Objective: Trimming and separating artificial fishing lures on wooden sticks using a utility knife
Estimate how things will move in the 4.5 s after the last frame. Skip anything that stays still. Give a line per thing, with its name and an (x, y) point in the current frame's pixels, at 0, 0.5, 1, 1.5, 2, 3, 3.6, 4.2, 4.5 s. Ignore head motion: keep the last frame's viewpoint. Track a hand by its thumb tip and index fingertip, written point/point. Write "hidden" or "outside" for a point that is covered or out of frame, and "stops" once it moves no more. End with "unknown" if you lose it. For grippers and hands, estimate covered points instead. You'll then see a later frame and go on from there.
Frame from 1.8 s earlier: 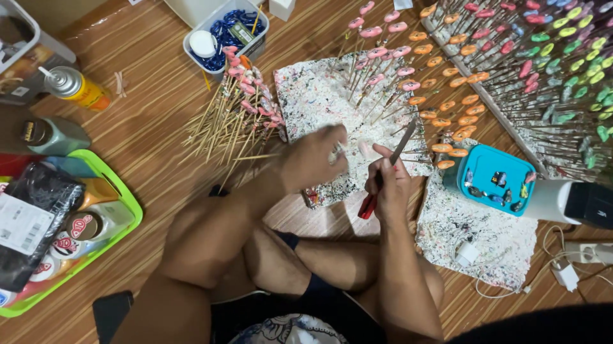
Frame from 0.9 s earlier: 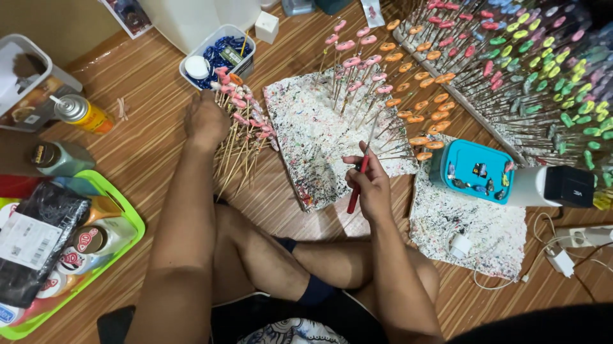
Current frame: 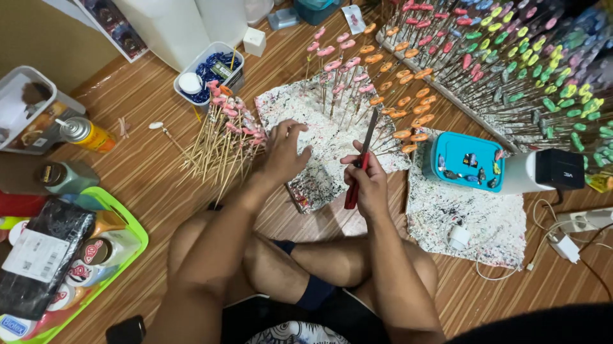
red utility knife: (361, 161) (368, 153) (376, 153) (384, 154) (373, 161) (348, 180) (332, 186) stops
wooden stick with pink lure: hidden hidden (348, 134) (325, 141) (314, 164) (284, 154) (275, 146) (273, 151) (272, 152)
left hand: (308, 147)/(307, 129) (347, 140)/(346, 124) (358, 131)/(356, 134) (332, 140)/(335, 142) (313, 173)/(326, 158) (322, 148)/(326, 143) (314, 142)/(314, 138) (311, 143)/(307, 144) (312, 144)/(308, 147)
right hand: (351, 168)/(357, 143) (357, 157)/(362, 137) (364, 155)/(369, 136) (369, 153)/(376, 135) (350, 162)/(355, 153) (350, 172)/(358, 145) (337, 177)/(339, 149) (334, 177)/(335, 152) (334, 178)/(334, 152)

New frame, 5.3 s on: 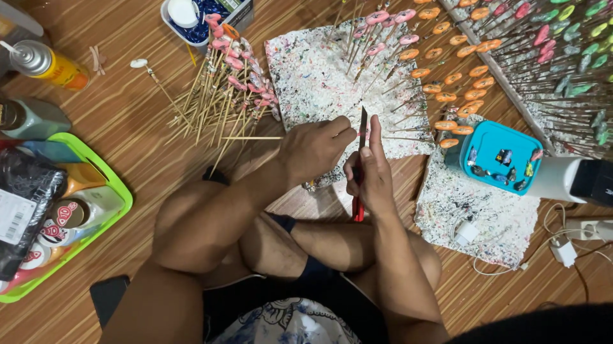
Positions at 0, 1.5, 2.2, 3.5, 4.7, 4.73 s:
red utility knife: (360, 165) (355, 160) (356, 161) (375, 157) (380, 156) (380, 156)
wooden stick with pink lure: (295, 138) (294, 128) (293, 128) (303, 136) (302, 150) (302, 149)
left hand: (345, 137)/(343, 139) (344, 117)/(338, 118) (341, 117)/(333, 117) (346, 136)/(345, 138) (353, 159)/(348, 156) (353, 159)/(348, 156)
right hand: (369, 148)/(379, 117) (363, 147)/(377, 116) (365, 150)/(377, 117) (382, 149)/(378, 124) (373, 148)/(366, 140) (373, 148)/(366, 140)

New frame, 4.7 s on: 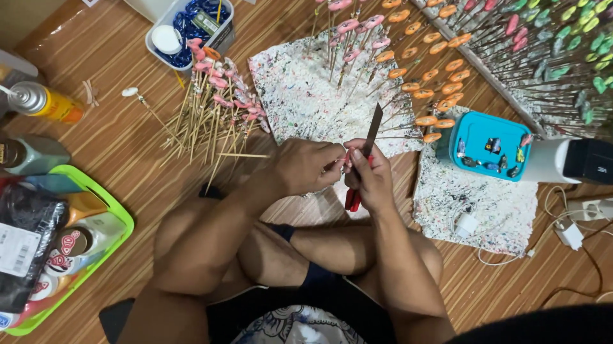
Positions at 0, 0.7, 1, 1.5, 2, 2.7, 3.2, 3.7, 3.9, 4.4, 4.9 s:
red utility knife: (365, 158) (362, 158) (362, 160) (371, 160) (371, 159) (371, 157) (368, 157) (337, 172) (336, 171) (341, 169) (343, 170)
wooden stick with pink lure: (287, 158) (285, 161) (284, 162) (294, 164) (292, 160) (290, 157) (285, 159) (270, 151) (269, 151) (279, 161) (277, 161)
left hand: (338, 163)/(333, 161) (335, 158)/(330, 155) (338, 156)/(333, 155) (341, 160)/(342, 166) (337, 157)/(335, 159) (337, 162)/(339, 154) (332, 155)/(334, 151) (317, 139)/(312, 140) (317, 137)/(312, 139) (325, 151)/(321, 149) (317, 154)/(326, 141)
right hand: (357, 150)/(350, 143) (355, 152)/(349, 153) (353, 156)/(348, 153) (356, 160)/(354, 155) (354, 156)/(358, 144) (353, 155)/(358, 138) (352, 155)/(352, 140) (339, 165)/(334, 129) (338, 160)/(331, 122) (346, 160)/(344, 128) (347, 160)/(350, 129)

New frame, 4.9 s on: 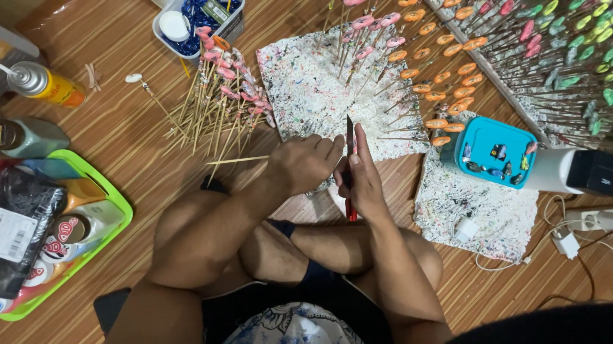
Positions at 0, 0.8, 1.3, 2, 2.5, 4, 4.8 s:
red utility knife: (351, 167) (371, 161) (370, 158) (379, 156) (395, 150) (323, 114) (335, 122)
wooden stick with pale pink-white lure: (159, 104) (159, 104) (159, 104) (159, 104) (159, 104) (159, 104) (160, 71)
wooden stick with pink lure: (285, 155) (289, 147) (290, 151) (296, 157) (295, 136) (185, 102) (183, 97)
left hand: (326, 149)/(336, 136) (336, 144)/(341, 138) (341, 150)/(347, 136) (343, 154)/(345, 144) (331, 142)/(325, 138) (178, 73)/(179, 79) (174, 96)/(177, 82)
right hand: (356, 157)/(360, 126) (371, 150)/(367, 128) (366, 150)/(355, 139) (368, 151)/(365, 139) (377, 146)/(380, 130) (306, 107)/(308, 92) (319, 115)/(321, 99)

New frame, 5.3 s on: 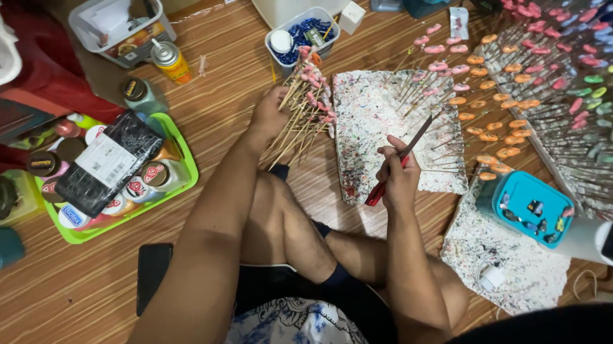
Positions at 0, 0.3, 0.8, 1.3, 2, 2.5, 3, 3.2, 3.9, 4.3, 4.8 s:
red utility knife: (399, 160) (408, 162) (418, 161) (440, 148) (448, 148) (441, 155) (428, 172) (410, 177) (396, 180) (396, 181) (402, 178)
wooden stick with pink lure: hidden hidden (422, 104) (422, 104) (407, 111) (400, 144) (376, 131) (369, 123) (368, 119) (368, 118) (371, 129)
left hand: (285, 109)/(288, 91) (291, 104)/(284, 88) (363, 100)/(369, 87) (412, 127)/(418, 108) (409, 113)/(409, 120) (409, 161)/(418, 141) (404, 147)/(412, 142) (397, 139)/(399, 135) (392, 133)/(393, 128) (389, 133)/(391, 129) (392, 148)/(390, 150)
right hand: (389, 150)/(392, 138) (397, 152)/(400, 140) (407, 155)/(423, 136) (427, 145)/(444, 129) (435, 144)/(448, 130) (426, 151)/(425, 146) (445, 163)/(426, 148) (420, 168)/(428, 145) (402, 174)/(411, 147) (402, 173)/(410, 147) (410, 165)/(422, 141)

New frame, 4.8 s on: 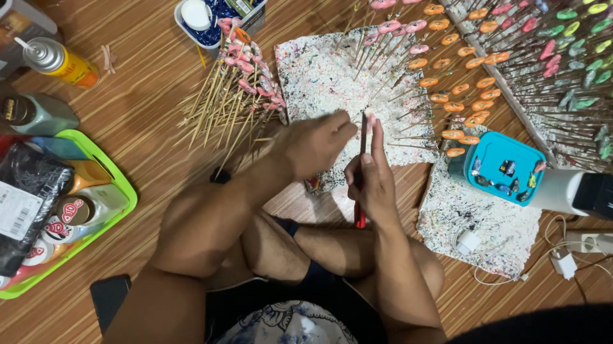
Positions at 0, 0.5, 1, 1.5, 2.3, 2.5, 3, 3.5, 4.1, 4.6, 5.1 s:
wooden stick with pink lure: (312, 132) (315, 139) (310, 138) (307, 134) (302, 132) (302, 132) (302, 135) (311, 133) (313, 145) stops
left hand: (346, 137)/(344, 139) (351, 137)/(349, 136) (344, 131)/(343, 130) (341, 135)/(333, 124) (337, 120)/(326, 127) (337, 118)/(327, 128) (337, 116)/(330, 132) (339, 129)/(342, 120) (346, 131)/(345, 134) (344, 131)/(344, 131) (345, 138)/(332, 137)

